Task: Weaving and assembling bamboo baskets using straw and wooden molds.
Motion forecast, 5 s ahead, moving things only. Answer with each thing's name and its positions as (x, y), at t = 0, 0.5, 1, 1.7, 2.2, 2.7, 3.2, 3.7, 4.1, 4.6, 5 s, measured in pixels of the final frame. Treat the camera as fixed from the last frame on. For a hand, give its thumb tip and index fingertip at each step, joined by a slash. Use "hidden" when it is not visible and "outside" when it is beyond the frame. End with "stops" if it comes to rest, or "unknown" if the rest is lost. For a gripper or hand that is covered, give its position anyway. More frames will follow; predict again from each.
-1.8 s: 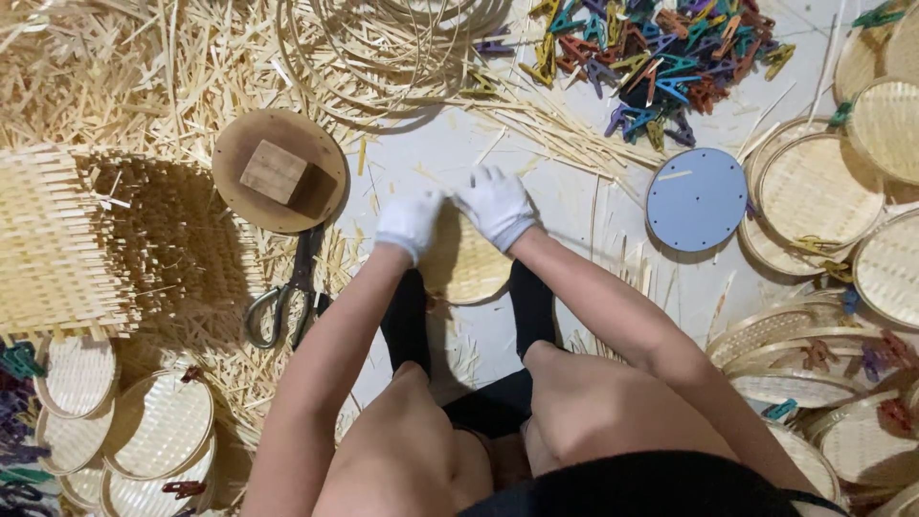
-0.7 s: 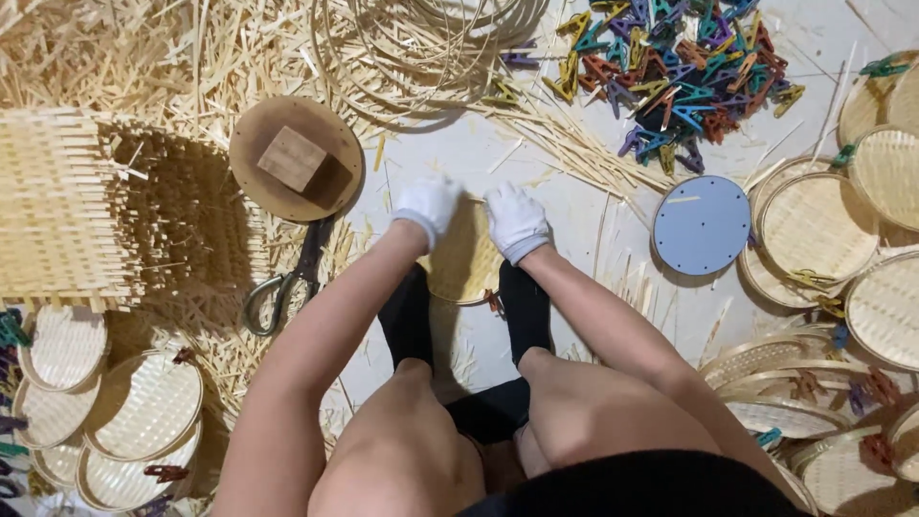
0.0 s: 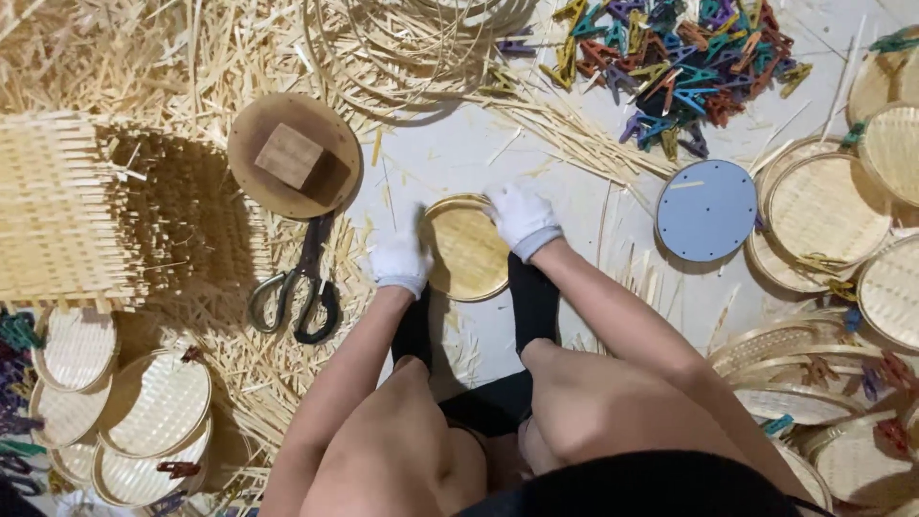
round woven bamboo tray: (468, 247) (468, 253) (465, 267) (461, 269) (463, 265) (462, 272) (462, 272) (465, 257) (477, 184) (479, 173) (475, 193)
red-brown clothespin: hidden hidden hidden hidden hidden (506, 240) (473, 226) (480, 214) (546, 178) (551, 183) (537, 193)
left hand: (424, 244)/(417, 214) (434, 213)/(444, 195) (420, 247)/(420, 233) (449, 222)/(435, 219) (438, 228)/(443, 214) (440, 232)/(447, 218) (445, 224)/(440, 217) (450, 211)/(450, 199) (420, 206)/(423, 200) (435, 211)/(437, 203) (419, 225)/(425, 222)
right hand: (485, 210)/(491, 199) (483, 208)/(484, 202) (471, 224)/(478, 215) (468, 228)/(474, 222) (475, 217)/(486, 212) (495, 247)/(509, 228) (482, 225)/(477, 211) (493, 211)/(487, 205) (540, 183)/(542, 170) (537, 189)/(531, 184) (513, 215)/(517, 198)

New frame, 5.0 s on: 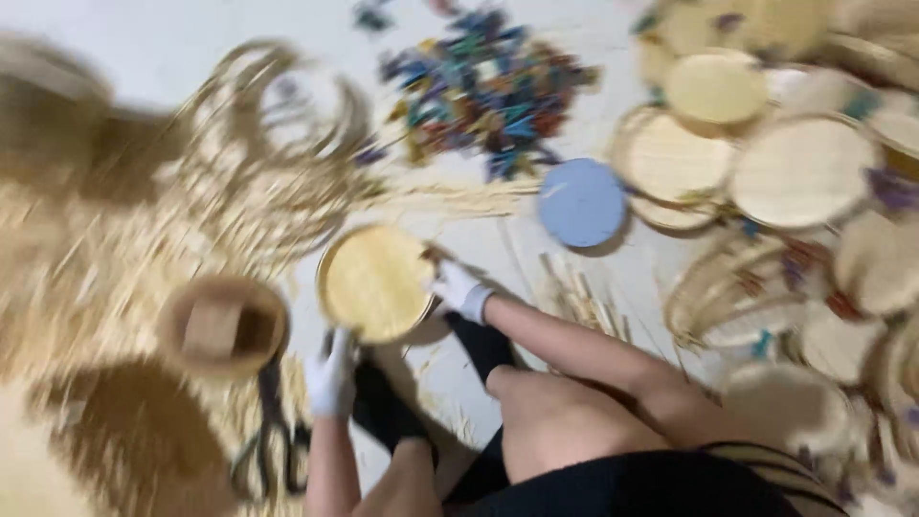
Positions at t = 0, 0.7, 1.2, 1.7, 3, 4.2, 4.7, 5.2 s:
round woven bamboo tray: (376, 281) (721, 29) stops
red-brown clothespin: (432, 254) (641, 57) stops
round wooden mold with block handle: (221, 326) (221, 326) (221, 326) (221, 326) (221, 326) (223, 321) (387, 332) (387, 326)
square woven bamboo mat: hidden hidden hidden outside (400, 309) (397, 320) stops
square woven bamboo mat: hidden hidden hidden hidden (192, 426) outside stops
left hand: (342, 331)/(349, 326) (346, 347)/(351, 339) (249, 344)/(244, 336) (55, 455)/(34, 432) (193, 336)/(117, 321) (257, 333)/(183, 301) (397, 345)/(353, 305) (402, 341)/(364, 299)
right hand: (426, 280)/(425, 263) (723, 83)/(722, 87) (427, 366)/(419, 358) (423, 379)/(417, 372) (440, 298)/(429, 286) (435, 305)/(429, 294) (439, 289)/(434, 291) (441, 299)/(444, 291)

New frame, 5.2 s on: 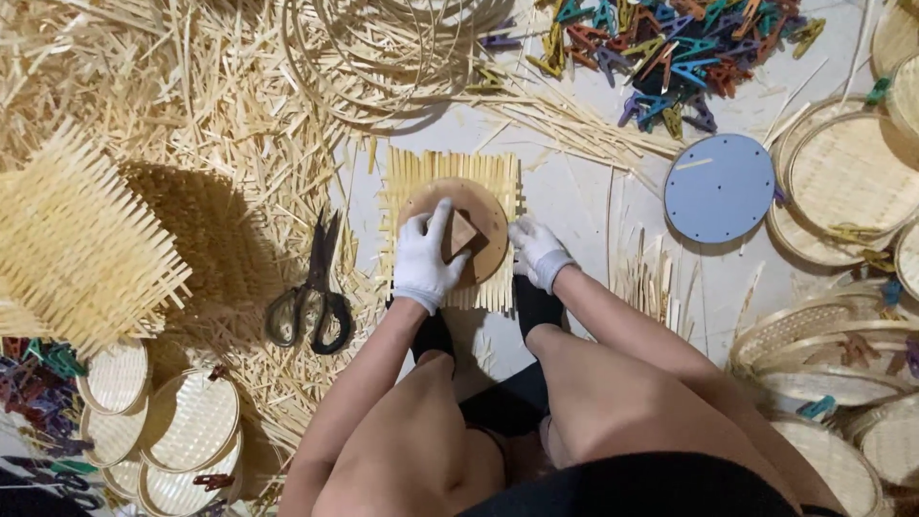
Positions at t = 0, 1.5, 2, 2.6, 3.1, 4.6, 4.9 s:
square woven bamboo mat: (452, 230) (427, 214) (460, 214) (465, 224) (466, 221) (448, 202) (452, 207)
left hand: (464, 254)/(444, 197) (319, 206)/(311, 176) (445, 245)/(456, 218) (439, 198)/(414, 155) (437, 198)/(416, 164) (468, 280)/(453, 216) (476, 278)/(464, 226)
right hand: (510, 226)/(514, 218) (478, 227)/(443, 218) (519, 231)/(485, 228) (486, 218)/(471, 139) (483, 216)/(468, 150) (477, 282)/(476, 206) (476, 258)/(477, 215)

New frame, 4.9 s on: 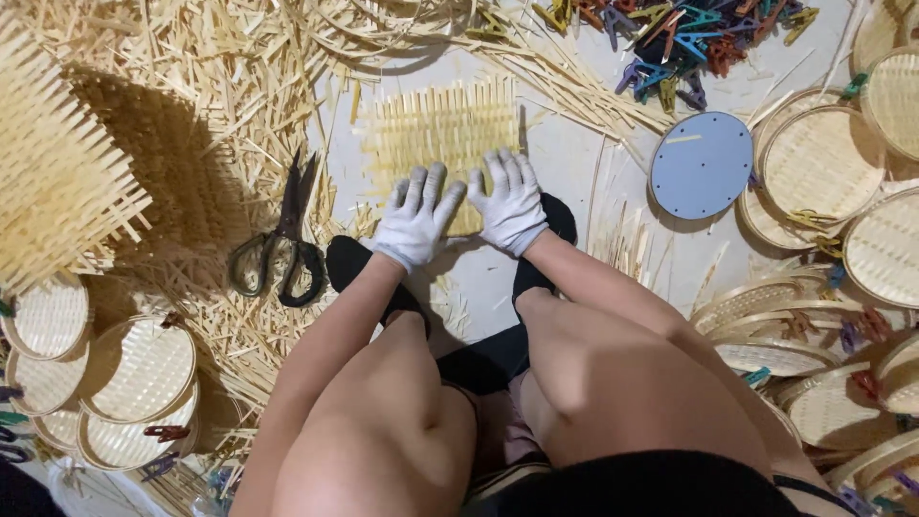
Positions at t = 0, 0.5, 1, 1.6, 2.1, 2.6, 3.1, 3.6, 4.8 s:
square woven bamboo mat: (445, 158) (447, 180) (439, 171) (442, 163) (442, 164) (447, 162) (446, 154) (448, 159) (446, 150)
thin bamboo hoop: hidden hidden hidden hidden hidden hidden hidden outside (431, 154)
left hand: (465, 236)/(457, 180) (465, 241)/(458, 184) (462, 241)/(454, 178) (413, 185)/(355, 148) (411, 185)/(364, 151) (410, 178)/(387, 143) (412, 170)/(380, 141) (340, 39)/(346, 25) (351, 145)/(336, 108)
right hand: (466, 215)/(472, 169) (425, 152)/(427, 103) (429, 153)/(437, 102) (479, 172)/(505, 147) (480, 173)/(506, 148) (486, 164)/(506, 145) (490, 146)/(461, 123) (483, 162)/(449, 145) (499, 139)/(494, 134)

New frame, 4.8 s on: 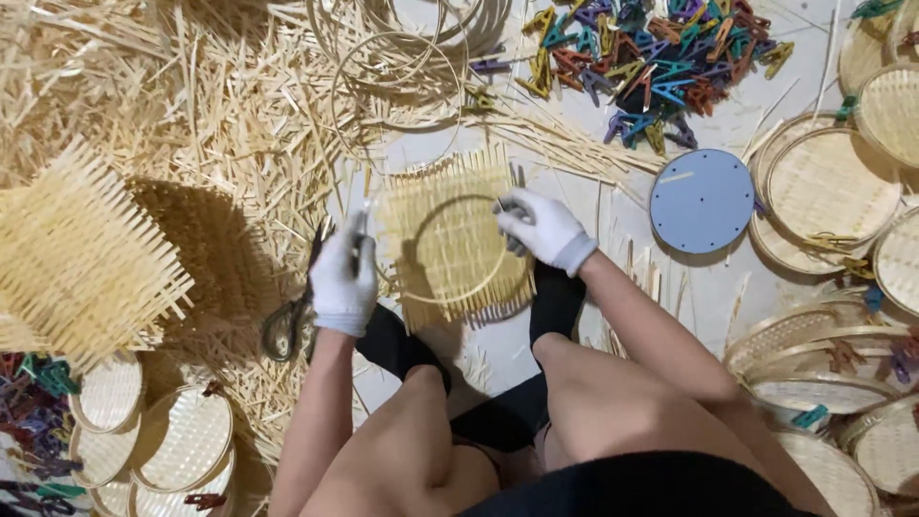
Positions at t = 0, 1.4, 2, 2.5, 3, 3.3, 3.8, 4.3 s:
square woven bamboo mat: (455, 237) (455, 237) (455, 268) (450, 273) (460, 285) (460, 264) (455, 279) (451, 277)
thin bamboo hoop: (439, 237) (452, 225) (456, 253) (454, 264) (466, 273) (467, 255) (464, 268) (461, 264)
left hand: (368, 239)/(354, 210) (397, 239)/(386, 220) (405, 259)/(395, 229) (405, 279)/(400, 250) (425, 240)/(420, 225) (436, 213)/(444, 198) (435, 219)/(441, 210) (430, 224)/(435, 216)
right hand: (499, 218)/(495, 214) (498, 205)/(497, 182) (503, 232)/(505, 210) (506, 248)/(507, 229) (483, 231)/(480, 210) (480, 207)/(471, 199) (457, 207)/(468, 206) (453, 204)/(464, 208)

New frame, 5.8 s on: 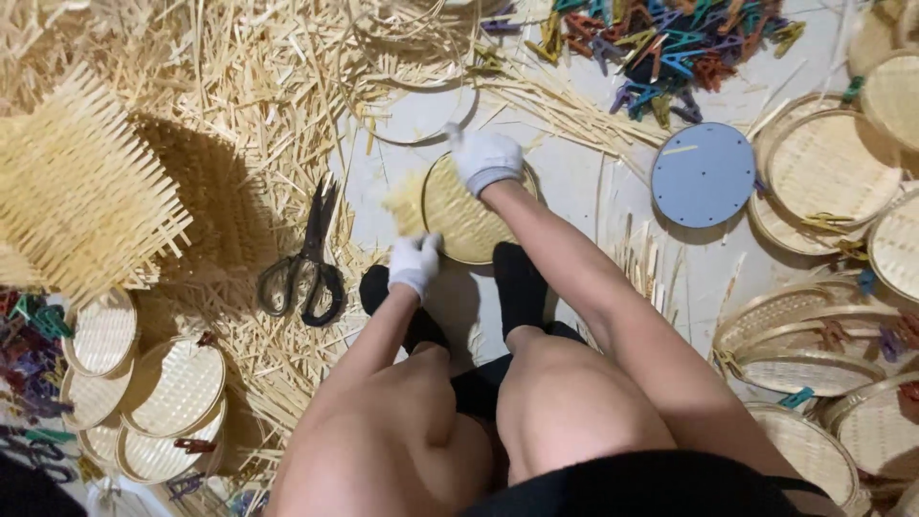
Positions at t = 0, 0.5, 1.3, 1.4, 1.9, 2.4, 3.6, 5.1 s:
square woven bamboo mat: (470, 205) (463, 244) (451, 241) (452, 243) (454, 242) (452, 238) (473, 217) (504, 202)
thin bamboo hoop: (478, 205) (463, 250) (451, 241) (452, 243) (454, 242) (452, 238) (473, 217) hidden
left hand: (439, 237)/(436, 243) (433, 207)/(423, 196) (431, 192)/(434, 188) (431, 187)/(435, 185) (409, 210)/(410, 203) (406, 204)/(407, 202) (454, 253)/(439, 249) (461, 280)/(445, 252)
right hand: (444, 133)/(464, 157) (494, 207)/(500, 197) (442, 184)/(449, 182) (442, 174)/(450, 183) (441, 177)/(446, 186) (445, 174)/(450, 179) (679, 336)/(679, 290) (510, 247)/(514, 234)

